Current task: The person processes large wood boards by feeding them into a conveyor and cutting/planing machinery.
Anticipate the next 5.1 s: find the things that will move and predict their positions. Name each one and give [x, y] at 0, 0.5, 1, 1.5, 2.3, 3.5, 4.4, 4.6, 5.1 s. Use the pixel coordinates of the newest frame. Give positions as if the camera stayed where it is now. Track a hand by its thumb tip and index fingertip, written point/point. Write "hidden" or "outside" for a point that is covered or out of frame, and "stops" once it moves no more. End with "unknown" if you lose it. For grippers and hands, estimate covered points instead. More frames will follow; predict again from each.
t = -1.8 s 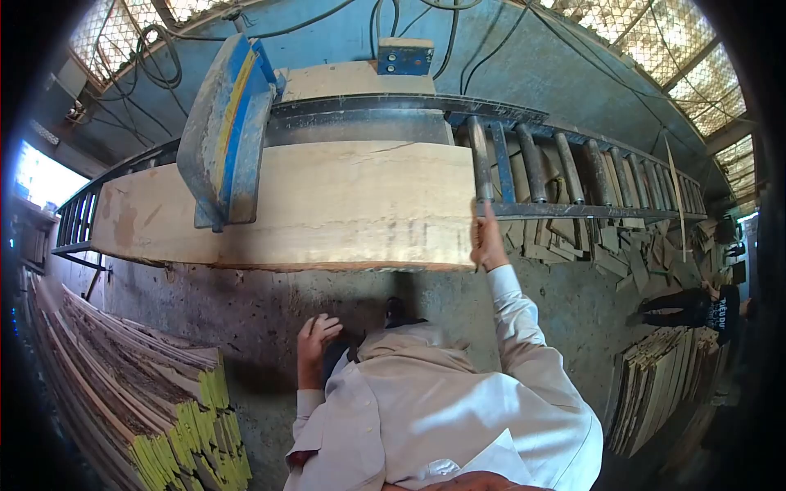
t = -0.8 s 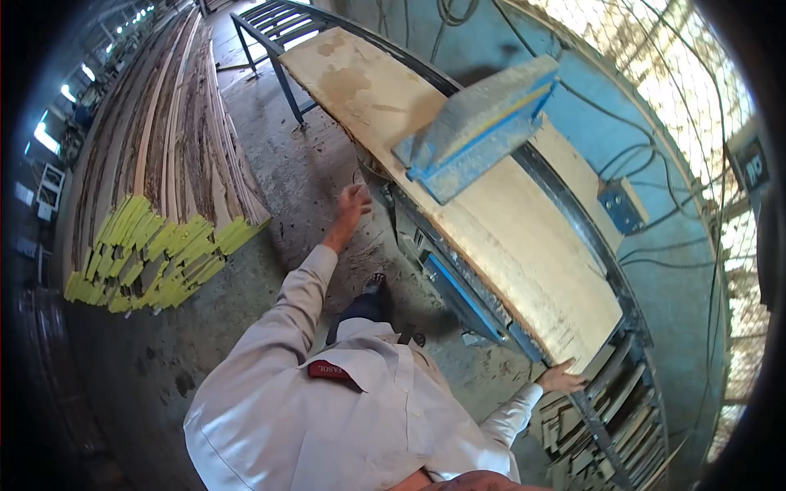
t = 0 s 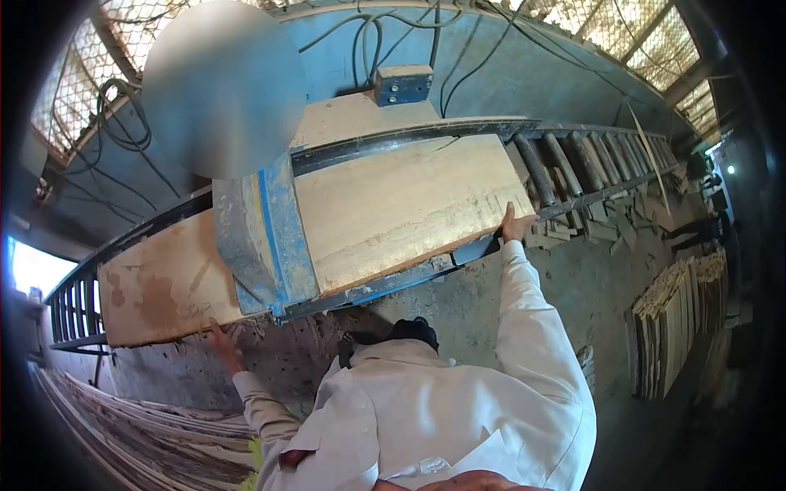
pale wide wood board: [362, 215] [361, 215] [354, 212] [361, 210] [387, 210] [451, 194] [399, 206] [391, 216] [394, 210]
left hand: [210, 319]/[216, 317] [210, 304]/[222, 309] [209, 302]/[222, 310] [211, 305]/[222, 307] [212, 302]/[223, 306] [394, 254]/[397, 264] [394, 256]/[402, 268] [390, 258]/[400, 270] [388, 260]/[396, 267]
right hand: [509, 202]/[539, 218] [511, 198]/[540, 213] [512, 198]/[542, 213] [512, 200]/[532, 207] [516, 200]/[545, 215] [531, 204]/[532, 193] [520, 209]/[528, 191] [517, 209]/[527, 192] [516, 207]/[520, 196]

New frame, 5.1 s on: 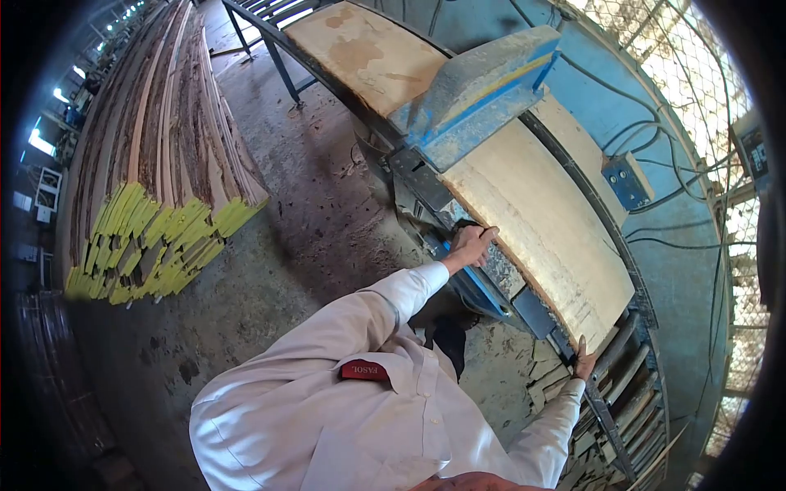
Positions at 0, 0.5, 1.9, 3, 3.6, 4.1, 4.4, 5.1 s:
pale wide wood board: [534, 221] [535, 209] [540, 227] [555, 237] [549, 233] [544, 241] [557, 272] [605, 358]
left hand: [496, 229]/[490, 243] [492, 228]/[488, 246] [497, 229]/[488, 247] [504, 238]/[486, 255] [498, 236]/[482, 254] [488, 232]/[475, 240] [506, 258]/[506, 266] [593, 389]/[589, 385]
right hand: [582, 337]/[590, 339] [580, 336]/[583, 337] [581, 337]/[582, 344] [601, 328]/[598, 331] [600, 319]/[593, 318] [605, 328]/[590, 335] [616, 355]/[605, 366] [640, 428]/[631, 439]

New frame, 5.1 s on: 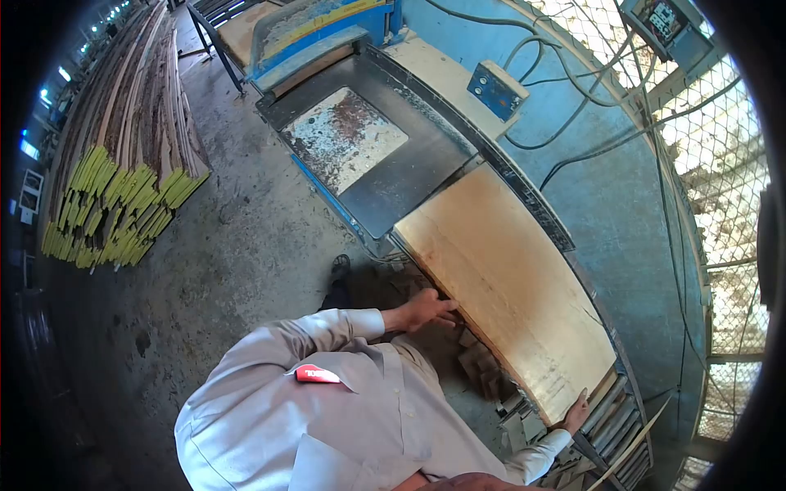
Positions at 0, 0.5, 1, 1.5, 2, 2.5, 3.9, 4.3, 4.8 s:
pale wide wood board: [510, 288] [521, 294] [520, 289] [520, 289] [520, 289] [520, 289] [558, 337] [572, 361] [573, 373]
wood board with brown stains: [246, 31] [246, 31] [246, 31] [246, 31] [246, 26] [250, 29] [338, 97] [338, 112] [373, 125]
left hand: [457, 300]/[459, 300] [415, 290]/[416, 297] [245, 147]/[257, 147] [244, 88]/[254, 89] [263, 98]/[261, 90] [259, 98]/[257, 99] [356, 182]/[364, 186] [376, 214]/[382, 217] [386, 227]/[390, 231]
right hand: [586, 389]/[576, 406] [541, 333]/[546, 329] [365, 210]/[371, 200] [359, 176]/[377, 166] [356, 173]/[377, 163] [357, 173]/[381, 163] [486, 298]/[518, 294] [502, 287]/[521, 286] [432, 227]/[428, 234]

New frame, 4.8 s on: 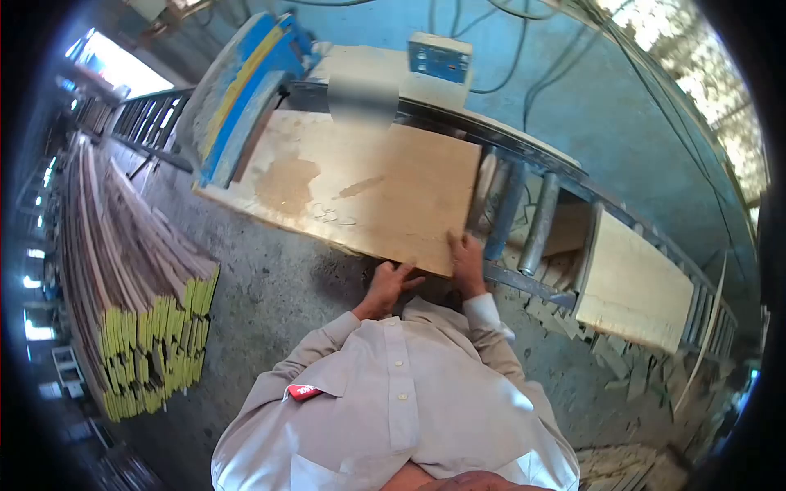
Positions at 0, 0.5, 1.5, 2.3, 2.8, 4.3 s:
wood board with brown stains: [350, 184] [365, 203] [393, 184] [423, 181] [419, 181] [314, 179]
left hand: [412, 259]/[416, 257] [312, 241]/[327, 248] [315, 204]/[324, 211] [308, 198]/[315, 207] [310, 198]/[317, 205] [302, 211]/[314, 221]
right hand: [452, 234]/[452, 239] [520, 238]/[521, 254] [510, 238]/[508, 241] [504, 235]/[503, 225] [502, 235]/[501, 229] [470, 231]/[500, 241]

